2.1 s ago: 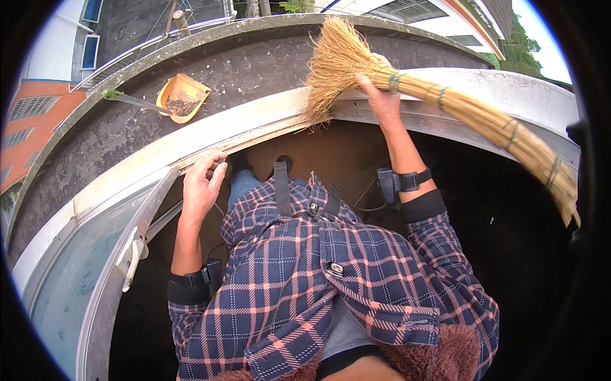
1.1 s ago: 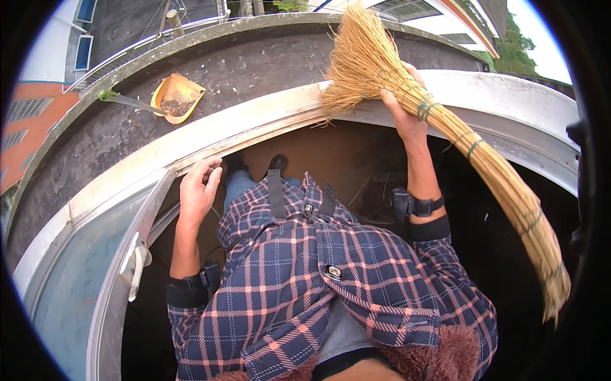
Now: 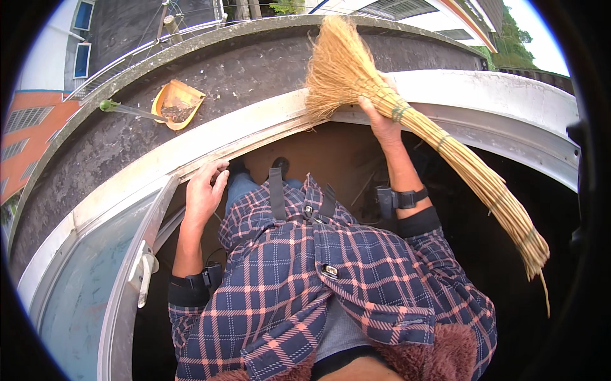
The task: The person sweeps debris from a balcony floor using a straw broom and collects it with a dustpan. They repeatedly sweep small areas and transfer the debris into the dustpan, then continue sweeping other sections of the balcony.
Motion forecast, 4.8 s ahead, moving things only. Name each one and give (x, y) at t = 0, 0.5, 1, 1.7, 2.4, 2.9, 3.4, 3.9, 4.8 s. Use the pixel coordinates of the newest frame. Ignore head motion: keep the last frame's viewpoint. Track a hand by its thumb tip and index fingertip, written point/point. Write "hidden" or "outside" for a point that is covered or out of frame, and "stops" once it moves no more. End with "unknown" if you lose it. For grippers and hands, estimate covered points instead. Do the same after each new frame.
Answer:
straw hand broom: (420, 126) (431, 124) (442, 126) (430, 117) (431, 107) (400, 101) (432, 105) (441, 95) (422, 110)
right hand: (365, 98)/(382, 74) (375, 99)/(393, 75) (385, 103)/(397, 82) (373, 99)/(385, 72) (375, 87)/(389, 53) (340, 98)/(343, 73) (377, 95)/(383, 74) (384, 82)/(393, 58) (369, 98)/(375, 74)

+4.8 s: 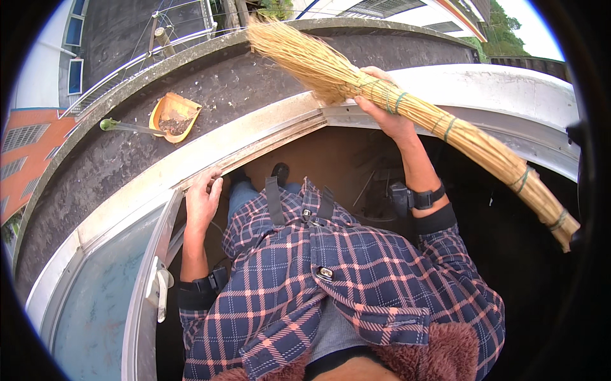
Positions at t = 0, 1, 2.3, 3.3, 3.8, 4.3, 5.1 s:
straw hand broom: (411, 108) (398, 108) (371, 95) (335, 100) (352, 92) (349, 88) (381, 73)
left hand: (220, 181)/(218, 172) (218, 181)/(217, 173) (220, 181)/(218, 172) (228, 175)/(224, 167) (231, 175)/(227, 168) (227, 177)/(224, 171) (232, 172)/(228, 164)
right hand: (357, 100)/(362, 76) (345, 103)/(351, 82) (316, 100)/(321, 80) (326, 110)/(323, 83) (333, 108)/(325, 81) (314, 115)/(310, 92) (349, 91)/(351, 81)

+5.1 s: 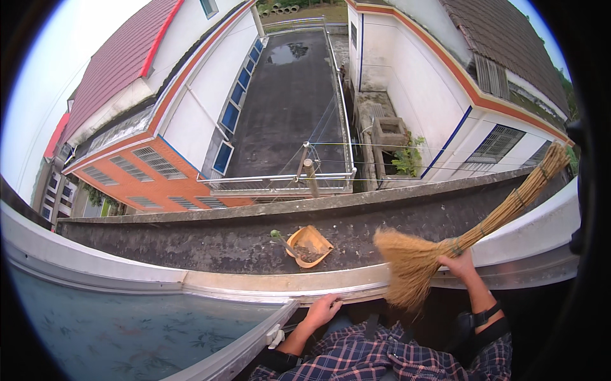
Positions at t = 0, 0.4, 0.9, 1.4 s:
straw hand broom: (463, 242) (470, 241) (468, 252) (479, 246)
right hand: (439, 258)/(442, 250) (448, 255)/(451, 252) (445, 261)/(450, 254) (450, 256)/(454, 248)

